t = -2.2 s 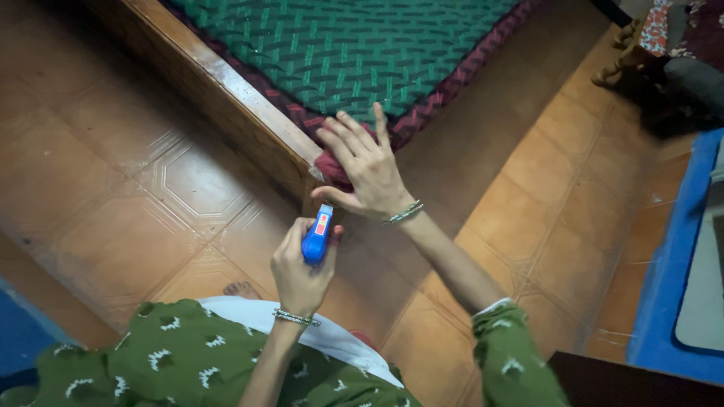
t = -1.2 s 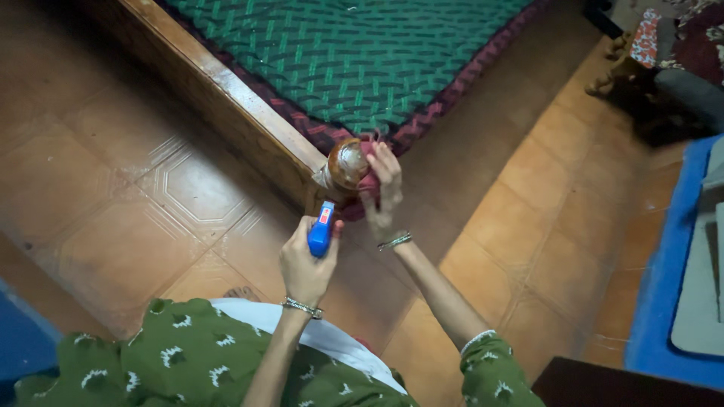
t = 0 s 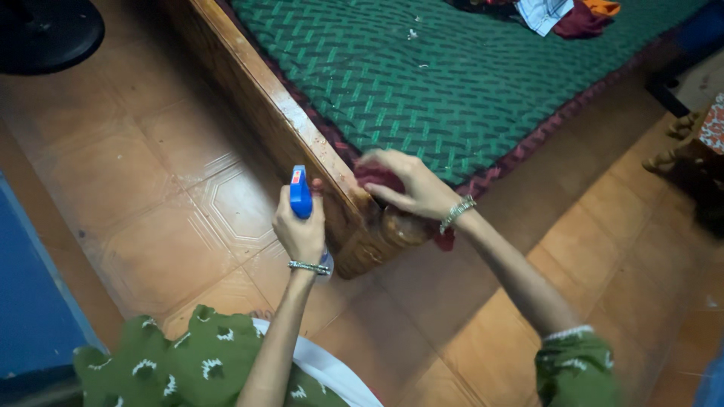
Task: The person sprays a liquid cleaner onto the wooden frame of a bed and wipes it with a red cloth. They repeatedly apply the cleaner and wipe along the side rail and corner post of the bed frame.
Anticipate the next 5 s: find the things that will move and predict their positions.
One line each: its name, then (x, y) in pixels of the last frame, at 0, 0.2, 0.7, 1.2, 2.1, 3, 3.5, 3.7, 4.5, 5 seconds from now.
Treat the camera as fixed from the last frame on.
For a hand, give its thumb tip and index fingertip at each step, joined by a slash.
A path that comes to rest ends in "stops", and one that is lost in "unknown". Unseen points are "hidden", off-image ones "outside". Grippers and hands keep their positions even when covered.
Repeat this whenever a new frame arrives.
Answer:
clear spray bottle with blue nozzle: (303, 206) (297, 204) (313, 207) (336, 119) (288, 162) (345, 257) (318, 256) (309, 250) (278, 228) (266, 217)
dark red wiping cloth: (382, 179) (336, 143) (355, 182) (346, 172) (330, 154) (330, 162) stops
left hand: (318, 182)/(306, 201) (311, 178)/(298, 195) (327, 186)/(313, 197) (369, 93)/(344, 100) (267, 108)/(277, 118) (358, 244)/(347, 252) (329, 246)/(322, 252) (317, 234)/(312, 247) (276, 204)/(278, 208) (267, 190)/(271, 197)
right hand: (366, 188)/(361, 168) (325, 161)/(324, 139) (361, 186)/(346, 183) (343, 189)/(325, 162) (352, 171)/(324, 154) (348, 175)/(321, 160) (349, 171)/(321, 158) (349, 174)/(321, 160) (352, 174)/(325, 158) (356, 175)/(327, 159)

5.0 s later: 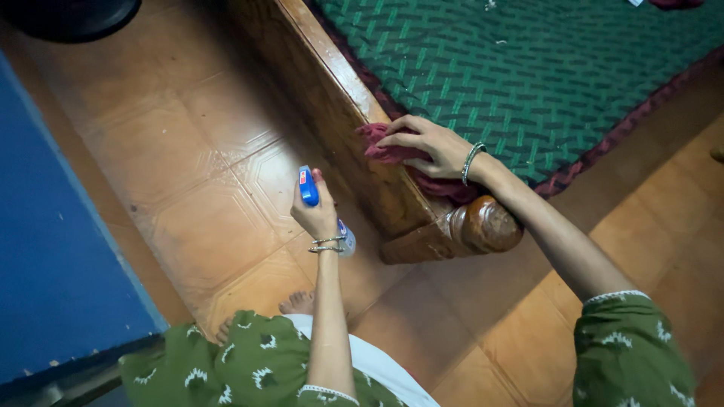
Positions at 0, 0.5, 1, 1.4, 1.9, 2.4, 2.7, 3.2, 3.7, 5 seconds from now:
clear spray bottle with blue nozzle: (313, 198) (319, 193) (320, 192) (321, 190) (328, 196) (327, 198) (286, 164) (285, 148) (296, 156) (266, 152)
dark red wiping cloth: (387, 146) (364, 123) (340, 89) (339, 92) (336, 91) (332, 89) stops
left hand: (317, 171)/(319, 177) (324, 165)/(322, 187) (329, 167)/(324, 187) (329, 164)/(326, 185) (340, 175)/(335, 194) (338, 175)/(329, 195) (296, 135)/(291, 157) (291, 115)/(288, 141) (303, 128)/(303, 146) (269, 116)/(271, 141)
right hand: (410, 162)/(383, 144) (384, 138)/(356, 118) (351, 108)/(334, 82) (350, 111)/(332, 84) (348, 110)/(331, 81) stops

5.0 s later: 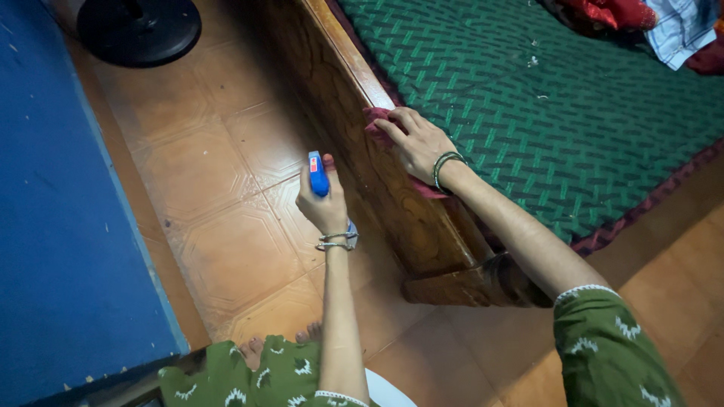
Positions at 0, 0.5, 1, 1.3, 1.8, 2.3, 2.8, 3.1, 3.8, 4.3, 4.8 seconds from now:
clear spray bottle with blue nozzle: (322, 189) (318, 184) (315, 186) (317, 187) (325, 191) (332, 194) (351, 177) (445, 127) (621, 100) (609, 128) (606, 129)
dark red wiping cloth: (381, 127) (382, 127) (382, 128) (381, 129) (379, 127) (376, 124) (378, 125) (403, 142) (388, 148) (400, 148) (409, 159)
left hand: (328, 156)/(326, 178) (321, 152)/(322, 160) (318, 152)/(318, 159) (323, 155)/(323, 160) (333, 161)/(333, 183) (339, 169)/(338, 193) (366, 144)/(352, 165) (447, 86)/(415, 93) (610, 111)/(578, 75) (582, 141)/(556, 58) (592, 141)/(610, 102)
right hand: (396, 148)/(380, 120) (397, 150)/(380, 119) (399, 150)/(382, 120) (399, 150)/(381, 121) (398, 150)/(379, 120) (395, 144)/(377, 115) (402, 152)/(378, 127) (401, 182)/(401, 166) (405, 189)/(387, 148) (422, 178)/(409, 152) (430, 187)/(407, 156)

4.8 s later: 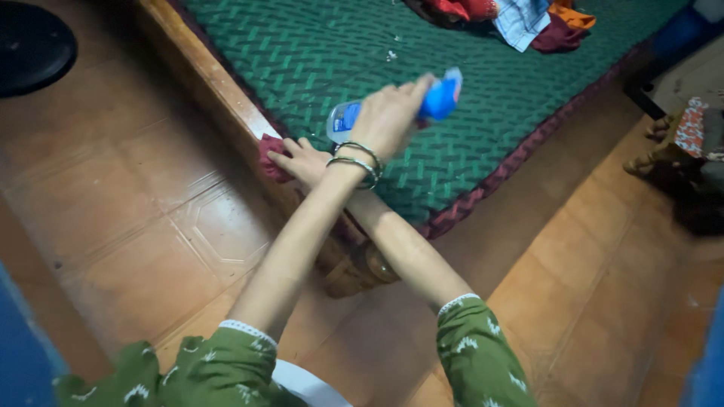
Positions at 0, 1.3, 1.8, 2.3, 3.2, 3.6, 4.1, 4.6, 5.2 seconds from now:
clear spray bottle with blue nozzle: (390, 111) (377, 151) stops
dark red wiping cloth: (273, 157) (324, 207) (324, 204) (291, 171) (318, 226) (303, 192) (384, 247) (388, 261) (389, 274)
left hand: (420, 124)/(423, 85) (336, 242)/(343, 222) (330, 236)/(337, 216) (297, 203)/(306, 183) (340, 241)/(340, 224) (307, 208)/(308, 180) (379, 252)/(383, 230) (385, 258)/(375, 235) (405, 236)/(401, 228)
right hand: (299, 182)/(270, 154) (356, 244)/(351, 221) (353, 234)/(344, 222) (362, 238)/(350, 227) (370, 242)/(357, 229) (370, 243)/(357, 230) (402, 242)/(407, 218) (441, 261)/(407, 241) (460, 267)/(434, 232)

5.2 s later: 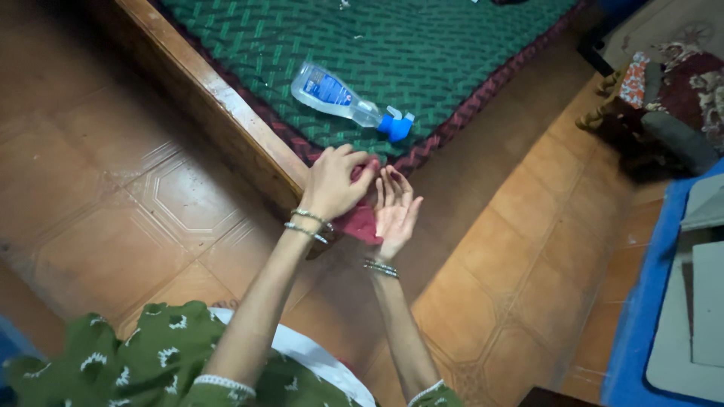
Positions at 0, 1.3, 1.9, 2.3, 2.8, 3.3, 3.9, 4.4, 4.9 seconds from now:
dark red wiping cloth: (360, 208) (370, 222) (360, 234) (362, 238) (378, 208) (390, 205) (385, 208) (373, 232) (290, 158)
left hand: (372, 170)/(369, 165) (361, 178)/(371, 147) (363, 168)/(367, 136) (363, 169)/(364, 135) (365, 173)/(363, 134) (371, 172)/(366, 137) (367, 173)/(361, 137) (330, 163)/(339, 133) (234, 183)/(245, 155)
right hand: (424, 200)/(400, 171) (372, 209)/(377, 200) (361, 217)/(367, 214) (360, 222)/(366, 222) (372, 202)/(377, 199) (374, 225)/(380, 211) (373, 230)/(372, 209) (375, 223)/(378, 212) (280, 158)/(288, 137)

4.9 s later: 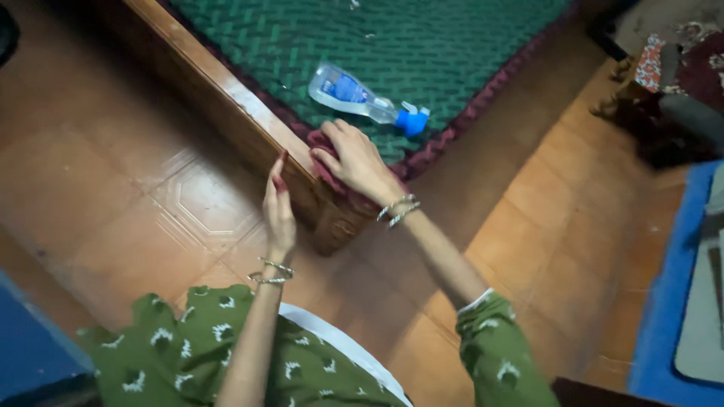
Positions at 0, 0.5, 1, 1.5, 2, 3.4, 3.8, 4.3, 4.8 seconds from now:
dark red wiping cloth: (325, 156) (341, 179) (327, 161) (311, 142) (279, 97) (298, 153) (278, 122) (311, 159) (273, 116)
left hand: (275, 179)/(281, 154) (290, 177)/(265, 153) (303, 174)/(274, 151) (329, 152)/(298, 128) (294, 101)/(264, 89) (312, 146)/(290, 152) (283, 115)/(276, 131) (319, 152)/(321, 164) (279, 111)/(272, 126)
right hand: (315, 156)/(322, 136) (324, 177)/(312, 171) (245, 102)/(234, 87) (303, 116)/(293, 108) (318, 106)/(306, 87) (304, 102)/(295, 82) (300, 106)/(293, 83) (297, 108)/(289, 84) (296, 112)/(290, 86)

